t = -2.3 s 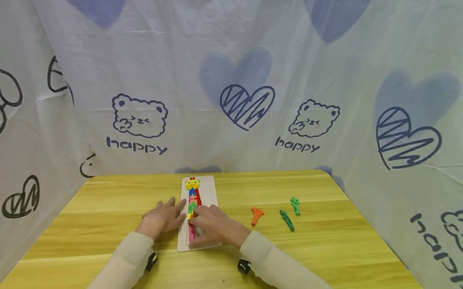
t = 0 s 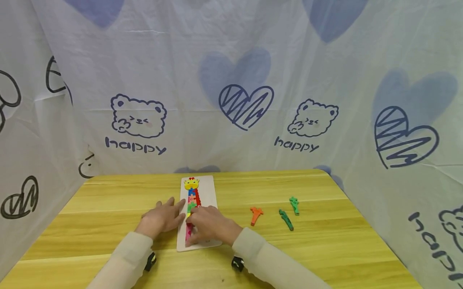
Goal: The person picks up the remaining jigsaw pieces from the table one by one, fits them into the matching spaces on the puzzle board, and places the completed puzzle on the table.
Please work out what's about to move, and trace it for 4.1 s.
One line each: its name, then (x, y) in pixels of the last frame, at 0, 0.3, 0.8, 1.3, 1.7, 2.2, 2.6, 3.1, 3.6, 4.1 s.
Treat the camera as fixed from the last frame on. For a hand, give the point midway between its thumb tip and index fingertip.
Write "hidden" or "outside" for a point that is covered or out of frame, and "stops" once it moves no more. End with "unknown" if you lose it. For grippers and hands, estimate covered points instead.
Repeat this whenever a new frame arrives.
light green leg puzzle piece: (294, 206) (294, 206) (294, 206) (294, 206) (294, 206) (294, 206) (294, 206) (295, 206) (295, 206) (282, 203)
right hand: (189, 233) (189, 231) (200, 219) (224, 211) (245, 206) (269, 203) (280, 203) (286, 205) (287, 204) (276, 199)

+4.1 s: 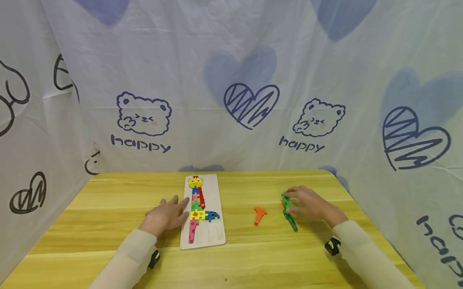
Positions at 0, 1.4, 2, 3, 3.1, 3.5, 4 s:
light green leg puzzle piece: (287, 203) (236, 211) (221, 219) (205, 228) stops
right hand: (280, 199) (232, 209) (218, 216) (201, 226) stops

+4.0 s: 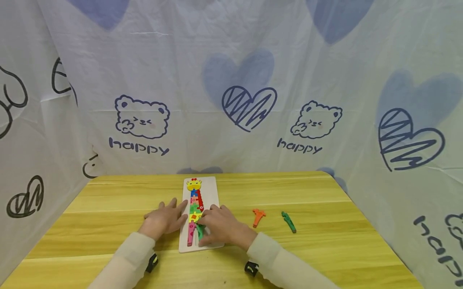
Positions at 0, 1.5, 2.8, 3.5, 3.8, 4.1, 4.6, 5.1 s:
right hand: (197, 230) (197, 232) (208, 224) (241, 211) (249, 213) (253, 219) (253, 219) (249, 219)

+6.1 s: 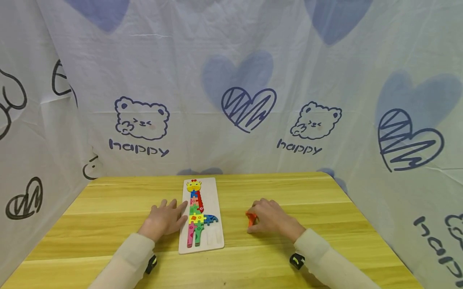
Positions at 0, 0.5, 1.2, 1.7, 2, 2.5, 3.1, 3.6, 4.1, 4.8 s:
orange leg puzzle piece: (251, 219) (249, 219) (241, 221) (235, 223) (231, 224) (222, 226) (212, 231) stops
right hand: (245, 220) (243, 219) (236, 220) (229, 222) (226, 223) (216, 225) (206, 230) stops

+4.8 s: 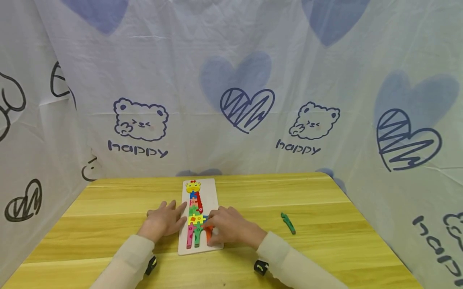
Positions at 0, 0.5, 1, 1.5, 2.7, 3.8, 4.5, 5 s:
dark green leg puzzle piece: (289, 223) (289, 223) (289, 223) (289, 223) (285, 221) (229, 224) (220, 228) (218, 231)
right hand: (204, 232) (214, 223) (234, 216) (264, 214) (276, 221) (224, 223) (214, 228) (212, 231)

